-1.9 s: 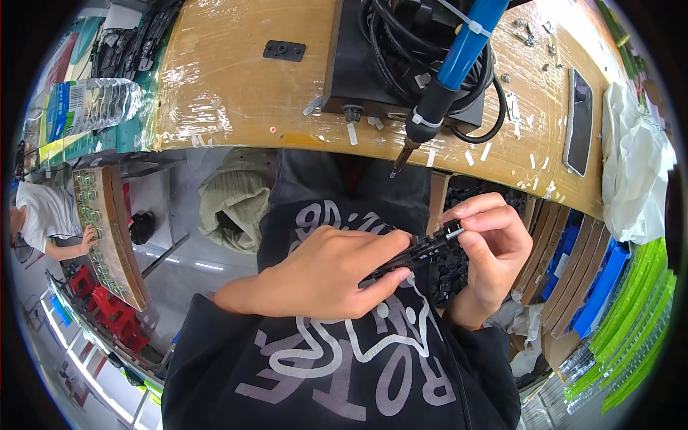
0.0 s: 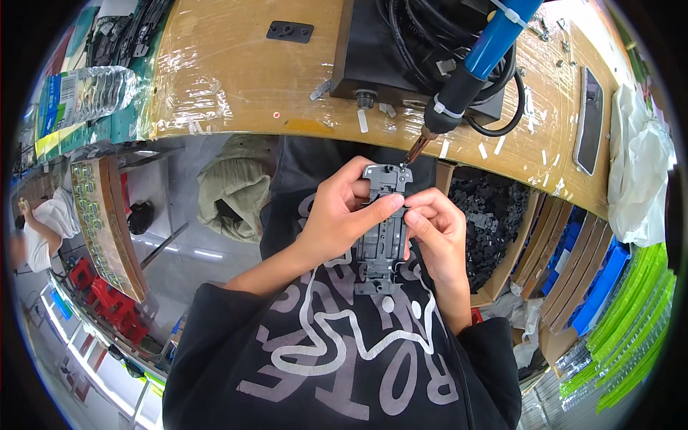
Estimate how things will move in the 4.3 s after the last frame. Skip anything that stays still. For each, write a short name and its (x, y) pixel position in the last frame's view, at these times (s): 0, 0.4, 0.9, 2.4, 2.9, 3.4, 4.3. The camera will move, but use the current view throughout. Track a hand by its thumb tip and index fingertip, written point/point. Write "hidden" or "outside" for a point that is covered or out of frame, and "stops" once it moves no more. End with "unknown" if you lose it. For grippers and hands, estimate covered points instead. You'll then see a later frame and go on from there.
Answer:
left hand: (397, 200)/(390, 179) (395, 199)/(390, 177) (397, 199)/(391, 174) (397, 191)/(394, 164) stops
right hand: (410, 214)/(406, 207) (409, 210)/(405, 207) (411, 208)/(404, 206) (410, 203)/(406, 200) stops

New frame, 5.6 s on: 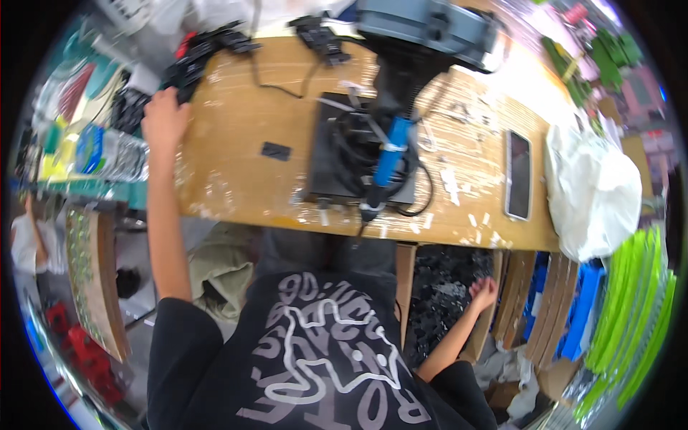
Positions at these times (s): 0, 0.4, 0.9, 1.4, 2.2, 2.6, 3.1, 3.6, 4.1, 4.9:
black plastic toy car chassis: hidden (187, 97) (164, 198) (192, 211) (199, 201) (198, 203) (203, 199) (296, 269) (298, 267) (301, 282)
small silver metal pin: hidden hidden hidden hidden hidden hidden (540, 90) (465, 220) (378, 283) (367, 275)
left hand: (182, 103)/(172, 94) (183, 106)/(180, 95) (161, 205)/(145, 189) (188, 219)/(172, 198) (196, 204)/(185, 189) (193, 207)/(186, 191) (196, 196)/(187, 168) (292, 277)/(332, 244) (315, 278)/(330, 235) (335, 292)/(317, 255)
right hand: (488, 278)/(488, 278) (555, 185)/(553, 181) (545, 111)/(546, 110) (545, 110)/(547, 110) (566, 127)/(568, 127) (554, 123)/(553, 120) (542, 92)/(541, 89) (468, 224)/(471, 213) (382, 285)/(387, 278) (371, 283)/(379, 271)

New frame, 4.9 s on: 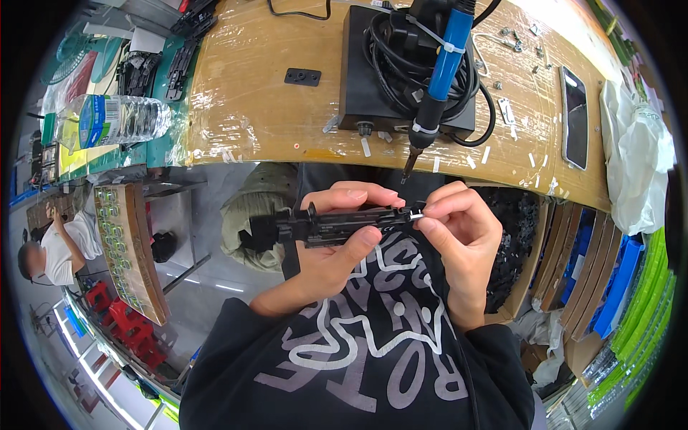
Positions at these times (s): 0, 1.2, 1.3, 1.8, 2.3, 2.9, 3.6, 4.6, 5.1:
black plastic toy car chassis: (335, 226) (384, 289) (373, 286) (388, 241) (388, 237) (388, 238) (388, 237) (387, 232) (387, 231)
small silver metal pin: (416, 216) hidden hidden (403, 188) (400, 183) (398, 182) (399, 181) hidden hidden
left hand: (377, 237)/(354, 191) (396, 239)/(413, 236) (399, 243)/(416, 241) (394, 213)/(393, 199) (392, 210)/(391, 196) (392, 210)/(390, 197) (391, 208)/(390, 194) (390, 203)/(390, 188) (390, 200)/(389, 186)
right hand: (421, 225)/(430, 211) (440, 245)/(444, 235) (428, 244)/(430, 236) (416, 216)/(406, 210) (412, 219)/(407, 215) (411, 219)/(406, 216) (411, 216)/(406, 213) (410, 211)/(404, 208) (410, 210)/(403, 207)

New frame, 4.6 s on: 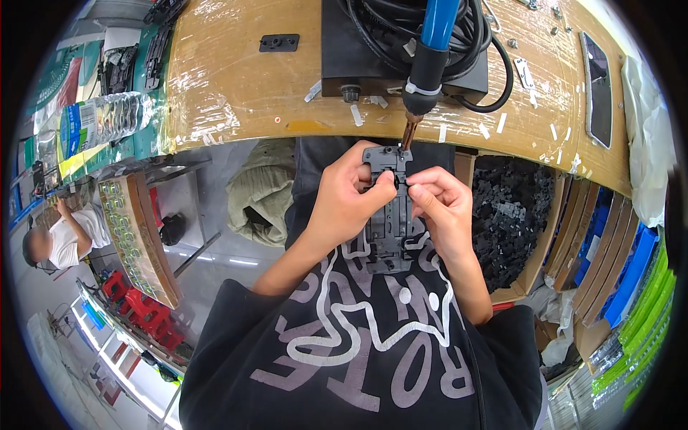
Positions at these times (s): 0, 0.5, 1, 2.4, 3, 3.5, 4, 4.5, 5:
black plastic toy car chassis: (155, 57) (155, 57) (155, 57) (155, 57) (155, 57) (155, 57) (169, 35) (166, 43) (188, 84)
left hand: (391, 177)/(391, 161) (391, 175)/(390, 158) (393, 174)/(392, 155) (226, 129)/(238, 124) (282, 66)/(276, 38) (256, 54)/(243, 38) (182, 44)/(164, 37) (177, 46)/(164, 37) (191, 98)/(195, 73)

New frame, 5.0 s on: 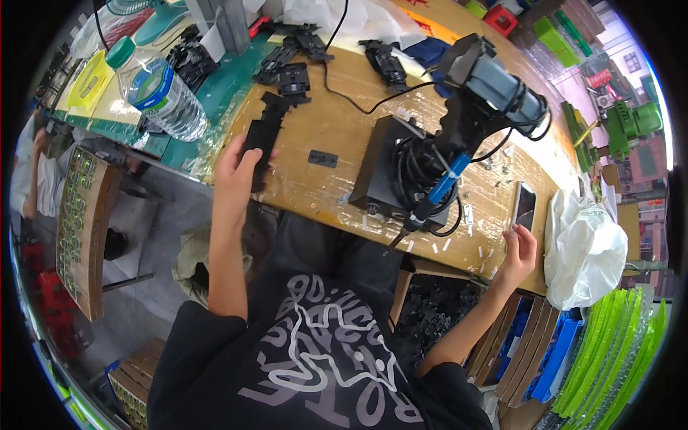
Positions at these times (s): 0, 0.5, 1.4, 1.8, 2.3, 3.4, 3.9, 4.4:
black plastic toy car chassis: (261, 140) (297, 183) (360, 275) (368, 290) (373, 295) (369, 301) (369, 303) (372, 308)
small silver metal pin: hidden (469, 251) (435, 288) (432, 286) (435, 283) (427, 285) (425, 287) (429, 291)
left hand: (256, 152)/(264, 134) (266, 174)/(302, 157) (377, 294)/(357, 269) (387, 309)/(366, 290) (391, 312)/(372, 297) (385, 317)/(371, 303) (386, 318)/(369, 304) (385, 323)/(369, 307)
right hand: (513, 232)/(518, 226) (470, 258)/(476, 251) (433, 295)/(450, 288) (428, 291)/(443, 286) (437, 288)/(445, 281) (429, 284)/(434, 282) (429, 285)/(433, 283) (433, 289)/(437, 286)

